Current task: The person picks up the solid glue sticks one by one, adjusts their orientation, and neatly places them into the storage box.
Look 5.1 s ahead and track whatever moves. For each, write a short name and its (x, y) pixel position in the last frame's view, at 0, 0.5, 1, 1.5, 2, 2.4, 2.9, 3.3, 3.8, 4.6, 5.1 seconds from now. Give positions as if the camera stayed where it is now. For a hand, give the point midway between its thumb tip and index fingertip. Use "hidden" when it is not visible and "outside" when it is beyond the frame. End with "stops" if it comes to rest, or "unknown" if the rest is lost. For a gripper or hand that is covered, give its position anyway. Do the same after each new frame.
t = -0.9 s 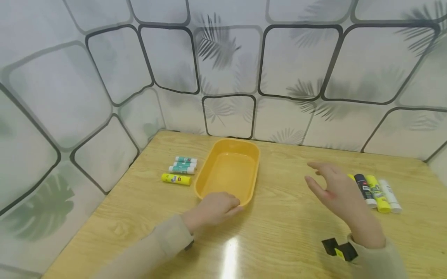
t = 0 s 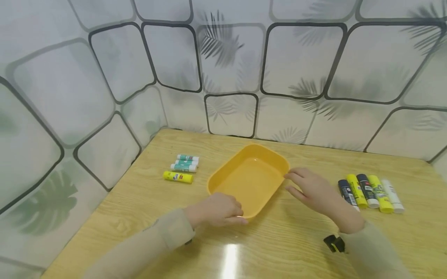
orange plastic storage box: (249, 181) (254, 185) (256, 186) (259, 180) (263, 174) (267, 173) stops
left hand: (240, 222) (238, 225) (237, 224) (243, 213) (248, 197) (247, 191) (247, 192) stops
right hand: (285, 183) (282, 189) (287, 195) (288, 195) (285, 196) (282, 197) (281, 197) (281, 197) (281, 198) (282, 190) (309, 176)

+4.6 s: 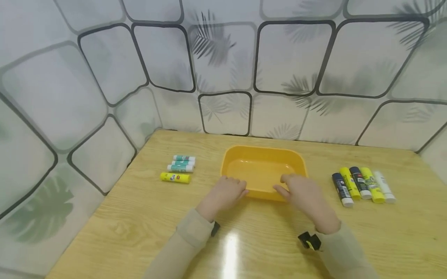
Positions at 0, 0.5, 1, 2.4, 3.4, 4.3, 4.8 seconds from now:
navy blue glue stick: (342, 189) (342, 189) (342, 189) (342, 189) (332, 186) (325, 174) (319, 163)
right hand: (278, 186) (303, 171) (325, 167) (337, 187) (331, 191) (325, 172) (319, 162)

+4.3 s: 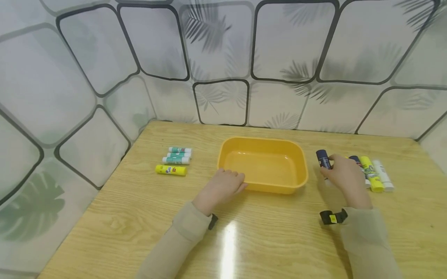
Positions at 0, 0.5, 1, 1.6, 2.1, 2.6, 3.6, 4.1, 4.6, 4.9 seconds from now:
navy blue glue stick: (325, 166) (320, 155) (303, 152) (288, 160) (282, 166) (282, 167) hidden hidden hidden (290, 172)
right hand: (324, 164) (319, 153) (303, 150) (288, 152) (279, 159) (282, 165) (286, 170) (287, 168) (287, 170) (286, 166)

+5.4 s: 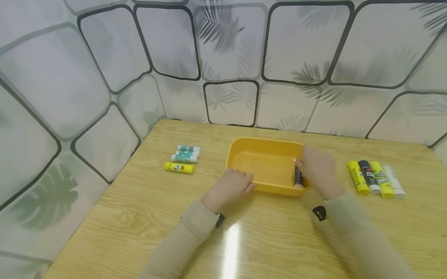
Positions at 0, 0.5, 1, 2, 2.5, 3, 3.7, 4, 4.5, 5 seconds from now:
yellow glue stick: (358, 177) (358, 177) (358, 177) (358, 177) (355, 176) (351, 174) (350, 174) (350, 174) (345, 169) (336, 155)
right hand: (301, 160) (323, 153) (343, 161) (355, 176) unknown

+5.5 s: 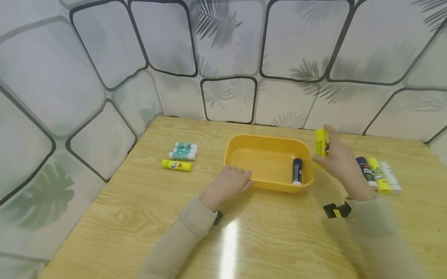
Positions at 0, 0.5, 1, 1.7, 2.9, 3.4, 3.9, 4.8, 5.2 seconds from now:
yellow glue stick: (321, 148) (302, 150) (287, 160) (283, 164) (285, 169) stops
right hand: (320, 140) (300, 143) (284, 152) (280, 159) (283, 167) stops

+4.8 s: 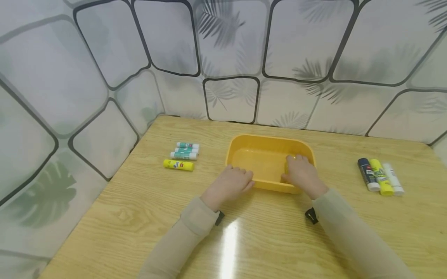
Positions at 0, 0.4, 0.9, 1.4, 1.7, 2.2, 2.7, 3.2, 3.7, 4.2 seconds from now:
right hand: (285, 167) (285, 167) (284, 167) (284, 165) (286, 159) (298, 153) (315, 154) (334, 154) (355, 155) (366, 164)

